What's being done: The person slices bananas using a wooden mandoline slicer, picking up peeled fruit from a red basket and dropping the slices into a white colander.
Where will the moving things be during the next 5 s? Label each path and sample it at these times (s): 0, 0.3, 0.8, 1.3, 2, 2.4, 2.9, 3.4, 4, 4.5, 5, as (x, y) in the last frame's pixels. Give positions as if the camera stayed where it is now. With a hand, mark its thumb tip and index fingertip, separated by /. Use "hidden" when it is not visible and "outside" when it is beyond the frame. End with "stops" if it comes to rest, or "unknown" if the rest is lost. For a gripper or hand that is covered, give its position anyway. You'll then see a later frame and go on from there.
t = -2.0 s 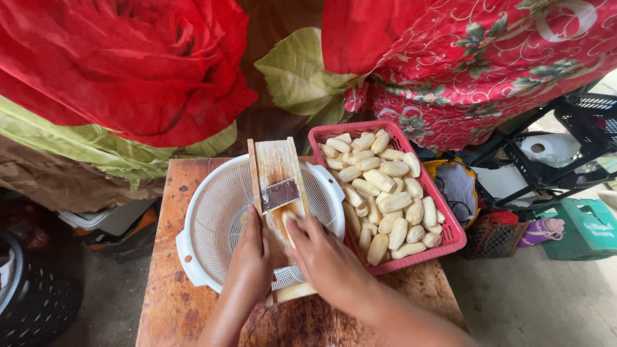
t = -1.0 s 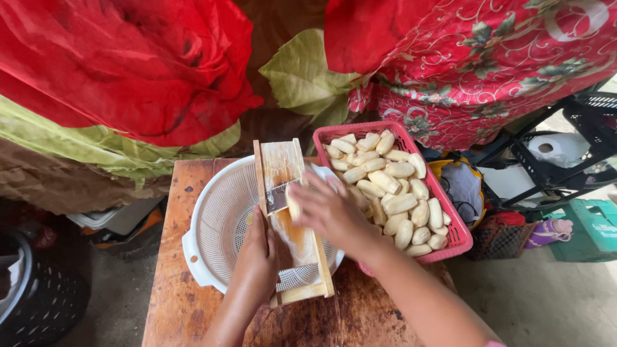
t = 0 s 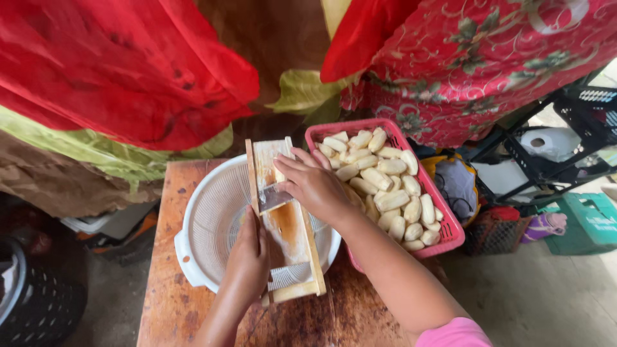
wooden mandoline slicer: (282, 218) (258, 209) (265, 219) (277, 221) stops
peeled banana: (281, 173) (275, 164) (270, 184) (278, 188) (272, 177) (283, 238) (282, 243) (279, 193) (278, 231) (278, 182) (274, 230)
left hand: (261, 229)/(247, 207) (227, 209)/(232, 195) (241, 223)/(240, 201) (253, 236)/(241, 210) stops
right hand: (281, 190)/(275, 165) (271, 172)/(269, 150) (265, 198)/(263, 169) (275, 204)/(268, 177) (272, 193)/(265, 169) (287, 258)/(279, 226) (283, 261)/(275, 228) (275, 208)/(273, 181) (275, 251)/(269, 219) (276, 197)/(271, 169) (274, 248)/(267, 217)

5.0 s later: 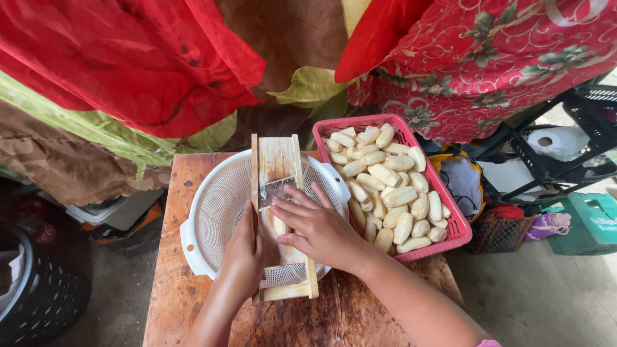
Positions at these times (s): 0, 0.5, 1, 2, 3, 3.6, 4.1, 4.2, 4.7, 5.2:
wooden mandoline slicer: (281, 216) (283, 217) (262, 208) (247, 202) (287, 217) stops
peeled banana: (281, 224) (281, 174) (265, 172) (256, 156) (279, 203) (288, 207) (284, 188) (284, 191) (282, 210) (286, 191)
left hand: (260, 228)/(246, 204) (260, 228)/(248, 202) (236, 216)/(236, 198) (213, 206)/(230, 189) (262, 226)/(253, 203) stops
right hand: (280, 242)/(274, 211) (278, 189)/(277, 161) (317, 164)/(314, 143) (294, 218)/(288, 210) (279, 217)/(274, 192) (287, 220)/(281, 197) (284, 201)/(279, 179) (285, 205)/(278, 184) (280, 223)/(274, 200) (286, 203)/(280, 183)

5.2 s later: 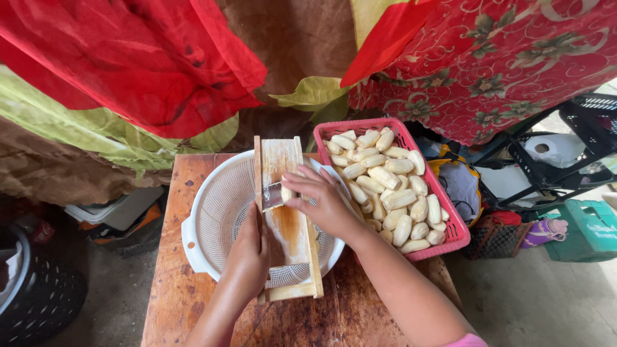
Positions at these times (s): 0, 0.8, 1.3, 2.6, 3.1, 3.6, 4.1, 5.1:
peeled banana: (288, 192) (287, 182) (275, 229) (288, 210) (289, 213) (290, 214) (289, 201) (289, 220)
right hand: (287, 204)/(282, 184) (290, 191)/(284, 173) (278, 240)/(266, 221) (289, 222)/(281, 204) (289, 222)/(281, 205) (292, 223)/(287, 206) (288, 208)/(282, 196) (290, 231)/(284, 221)

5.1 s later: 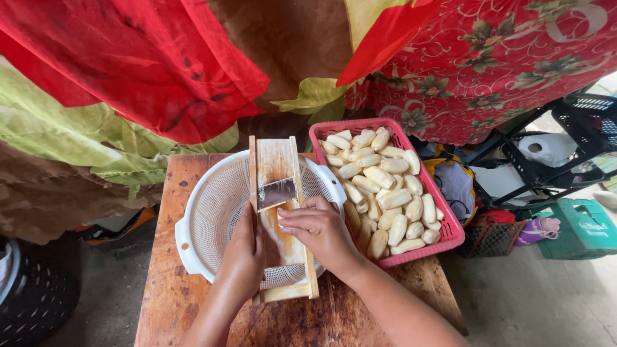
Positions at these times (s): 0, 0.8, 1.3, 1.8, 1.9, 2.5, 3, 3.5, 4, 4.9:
wooden mandoline slicer: (281, 217) (279, 217) (279, 216) (282, 218) (281, 218) (282, 216) (282, 217) (247, 210) (243, 199) (286, 211)
peeled banana: (284, 221) (282, 216) (284, 199) (288, 208) (287, 214) (288, 206) (288, 190) (313, 114) hidden hidden
peeled banana: (353, 192) (353, 192) (353, 192) (353, 192) (353, 192) (353, 192) (353, 192) (353, 192) (353, 192) (329, 191)
left hand: (257, 227)/(245, 203) (257, 225)/(246, 201) (257, 227)/(245, 201) (258, 226)/(246, 202) (259, 226)/(247, 203) (260, 228)/(247, 202) (259, 226)/(247, 202) (210, 218)/(220, 195) (209, 206)/(217, 185) (267, 226)/(253, 202)
right hand: (286, 232)/(280, 222) (281, 226)/(275, 218) (284, 204)/(280, 194) (290, 211)/(285, 202) (289, 218)/(285, 210) (291, 210)/(291, 202) (288, 192)/(289, 185) (313, 114)/(312, 104) (319, 161)/(314, 158) (341, 200)/(327, 181)

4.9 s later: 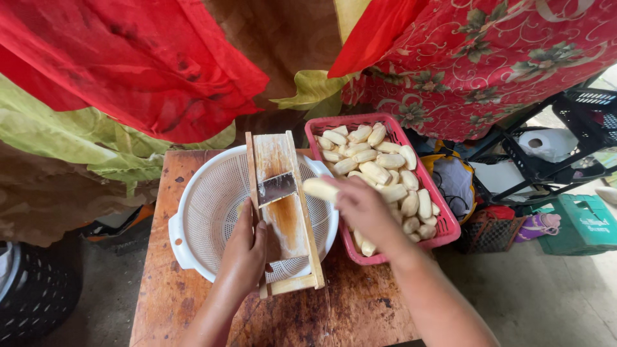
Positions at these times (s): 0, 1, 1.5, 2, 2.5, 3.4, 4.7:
peeled banana: (322, 190) (293, 235) (290, 219) (284, 194) (279, 182) (288, 217) (278, 181)
right hand: (335, 199)/(321, 180) (297, 262)/(294, 230) (294, 246)/(291, 218) (283, 222)/(284, 195) (277, 203)/(276, 174) (288, 239)/(285, 212) (280, 197)/(276, 173)

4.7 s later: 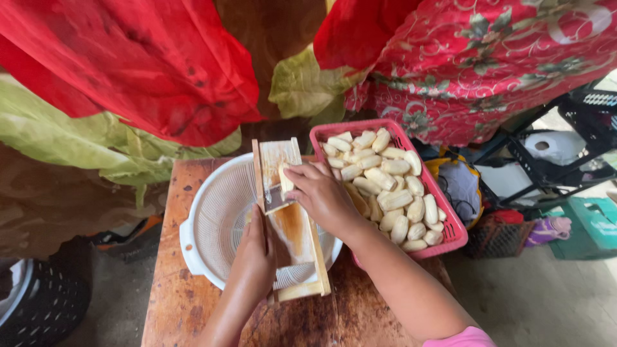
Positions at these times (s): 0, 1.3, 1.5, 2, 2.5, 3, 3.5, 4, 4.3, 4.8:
wooden mandoline slicer: (286, 218) (230, 193) (227, 196) (234, 198) (264, 215) (267, 214) (271, 215) stops
peeled banana: (286, 179) (237, 138) (234, 140) (241, 143) (261, 168) (275, 238) (273, 188) (268, 184) (268, 158) (276, 228)
left hand: (266, 227)/(251, 205) (196, 194)/(200, 175) (193, 195)/(196, 178) (201, 198)/(204, 179) (242, 225)/(232, 200) (246, 225)/(234, 200) (248, 225)/(234, 201) (250, 224)/(236, 201) (249, 226)/(242, 202) (252, 227)/(239, 198)
right hand: (288, 195)/(285, 171) (280, 197)/(284, 193) (290, 191)/(287, 186) (286, 212)/(279, 201) (274, 177)/(262, 157) (286, 265)/(278, 239) (277, 207)/(272, 184) (271, 204)/(264, 184) (270, 166)/(262, 147) (279, 245)/(272, 221)

